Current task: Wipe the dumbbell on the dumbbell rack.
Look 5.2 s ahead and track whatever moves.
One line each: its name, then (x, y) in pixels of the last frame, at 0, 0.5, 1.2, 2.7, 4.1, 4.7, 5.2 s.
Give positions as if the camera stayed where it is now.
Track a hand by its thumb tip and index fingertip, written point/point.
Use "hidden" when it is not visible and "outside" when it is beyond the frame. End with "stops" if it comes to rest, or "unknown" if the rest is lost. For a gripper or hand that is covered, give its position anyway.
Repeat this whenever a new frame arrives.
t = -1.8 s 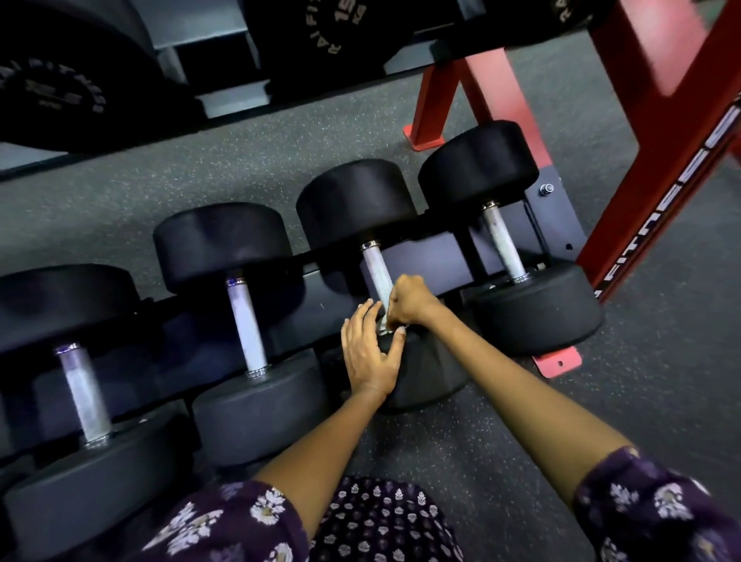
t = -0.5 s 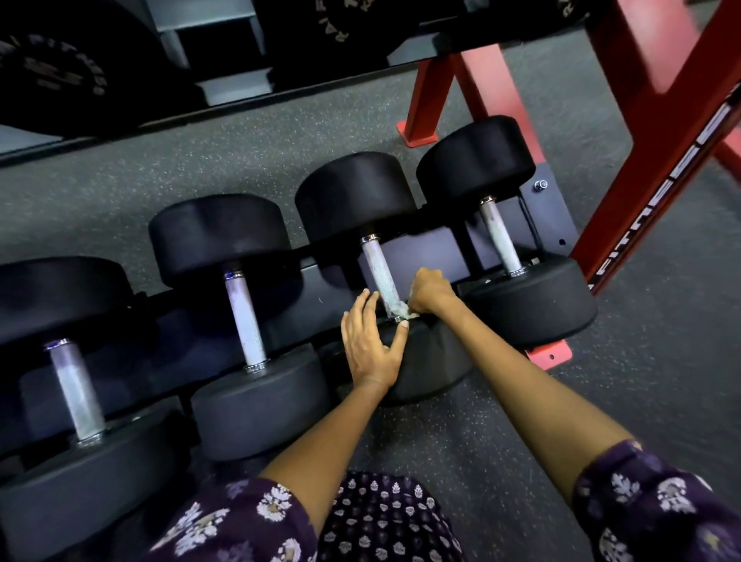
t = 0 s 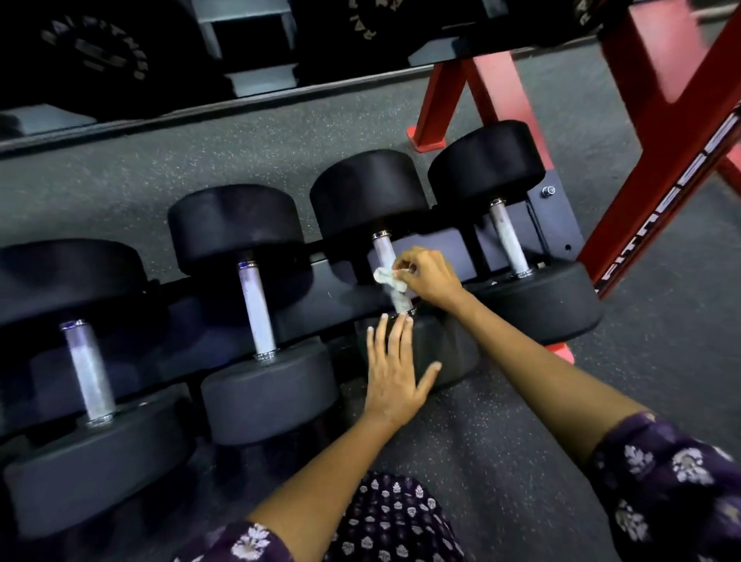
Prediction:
white wet wipe: (389, 278) (387, 273) (383, 265) (383, 244) (395, 243) (396, 249) (387, 243)
left hand: (437, 351)/(405, 315) (427, 345)/(416, 311) stops
right hand: (395, 276)/(396, 272) (405, 304)/(408, 306) (400, 275)/(400, 269) (394, 247)/(390, 252) (396, 250)/(389, 242) (400, 255)/(397, 246) (387, 250)/(383, 241)

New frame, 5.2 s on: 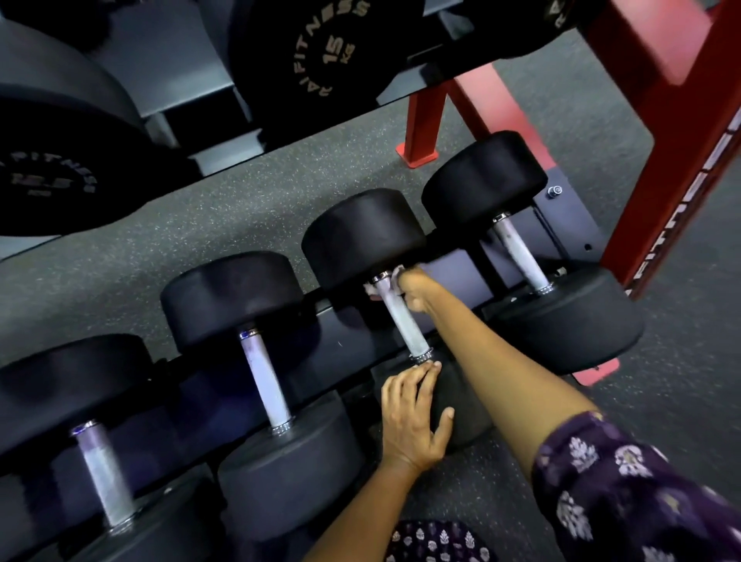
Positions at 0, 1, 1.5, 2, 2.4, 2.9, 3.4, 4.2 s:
white wet wipe: (391, 282) (396, 283) (402, 293) (415, 321) (422, 337) (422, 317) (401, 295) (428, 345)
right hand: (393, 288)/(386, 281) (397, 286)/(389, 284) (410, 290)/(413, 299) (430, 320)/(431, 329) (436, 328)/(424, 340) (434, 307)/(419, 290) (408, 285)/(411, 310) (423, 343)/(427, 332)

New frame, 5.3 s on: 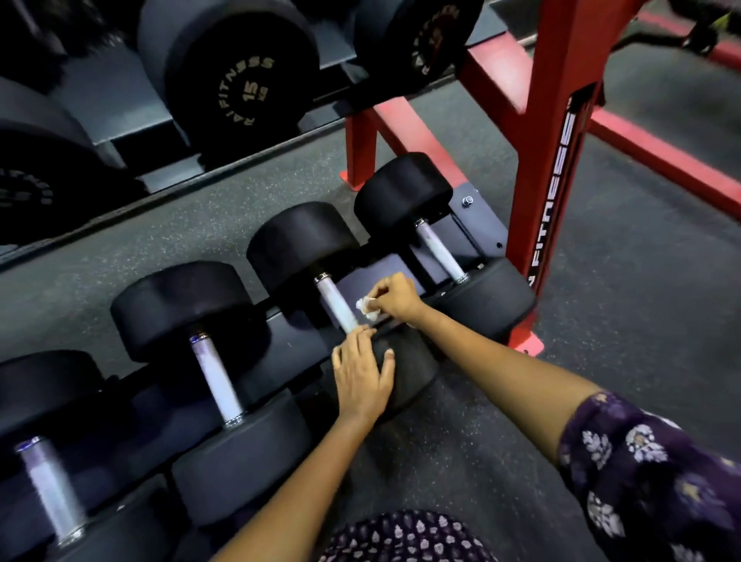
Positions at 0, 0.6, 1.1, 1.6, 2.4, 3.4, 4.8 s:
white wet wipe: (368, 307) (457, 238) (434, 245) (433, 242) (458, 265) (465, 268) (443, 238)
left hand: (386, 349)/(372, 331) (473, 271)/(455, 269) (473, 268)/(462, 266) (471, 267)/(461, 271) (470, 275)/(463, 273) stops
right hand: (369, 306)/(372, 303) (461, 239)/(458, 238) (443, 247)/(445, 248) (441, 242)/(433, 241) (457, 261)/(455, 259) (473, 265)/(465, 267) (445, 243)/(443, 235)

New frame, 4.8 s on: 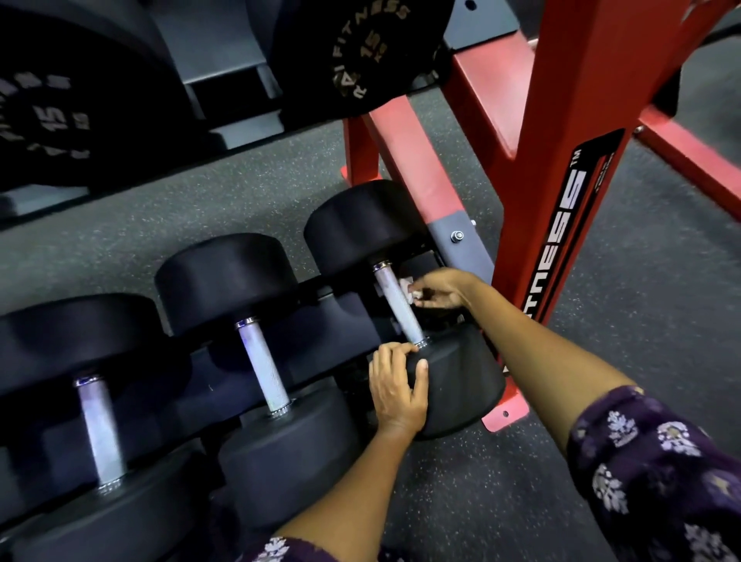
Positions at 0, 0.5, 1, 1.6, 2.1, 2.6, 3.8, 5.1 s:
white wet wipe: (406, 290) (398, 265) (379, 269) (372, 279) (392, 272) (384, 313) (381, 280) hidden
right hand: (410, 294)/(405, 288) (393, 262)/(397, 261) (382, 269)/(386, 270) (376, 282)/(375, 293) (398, 276)/(395, 270) (398, 327)/(396, 328) (401, 303)/(399, 308) (410, 343)/(412, 350)

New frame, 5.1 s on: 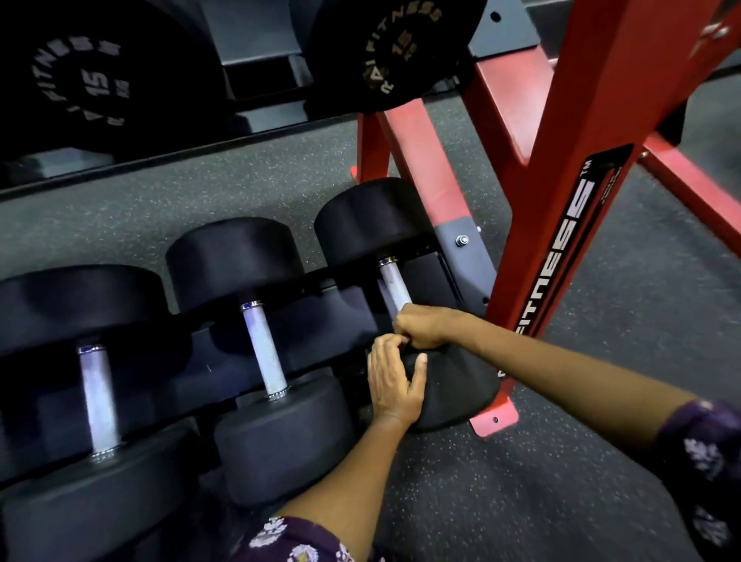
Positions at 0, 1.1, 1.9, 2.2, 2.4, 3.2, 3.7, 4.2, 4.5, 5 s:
white wet wipe: hidden (431, 326) (410, 325) (406, 279) (399, 280) (406, 323) (409, 312) (404, 314) (405, 316) (376, 296)
left hand: (420, 350)/(406, 339) (419, 351)/(409, 342) (419, 350)/(410, 343) (418, 351)/(409, 344) (419, 351)/(411, 344) (419, 351)/(411, 344) (419, 349)/(399, 320) (417, 348)/(392, 321) (425, 347)/(400, 321) (369, 296)/(361, 298)
right hand: (410, 339)/(411, 346) (432, 324)/(427, 335) (417, 323)/(404, 326) (406, 279)/(398, 272) (398, 278)/(399, 275) (404, 311)/(408, 308) (411, 309)/(414, 305) (408, 311)/(420, 307) (414, 314)/(409, 314) (394, 297)/(384, 284)

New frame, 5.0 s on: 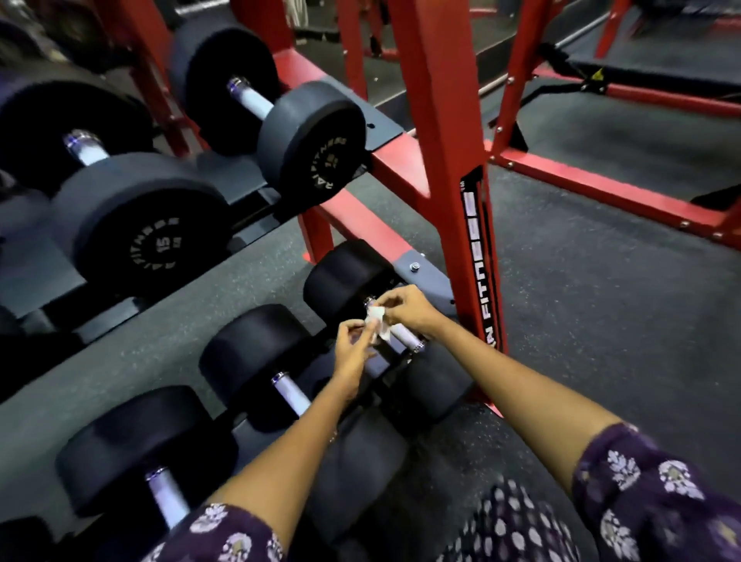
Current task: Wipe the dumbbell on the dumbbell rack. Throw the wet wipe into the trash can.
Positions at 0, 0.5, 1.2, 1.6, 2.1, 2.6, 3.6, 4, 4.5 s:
white wet wipe: (376, 321) (414, 314) (374, 135) hidden hidden hidden hidden hidden hidden
left hand: (371, 324)/(367, 327) (401, 317)/(405, 328) (318, 173)/(340, 134) unknown
right hand: (389, 316)/(378, 311) (426, 314)/(425, 310) (411, 120)/(397, 104) unknown

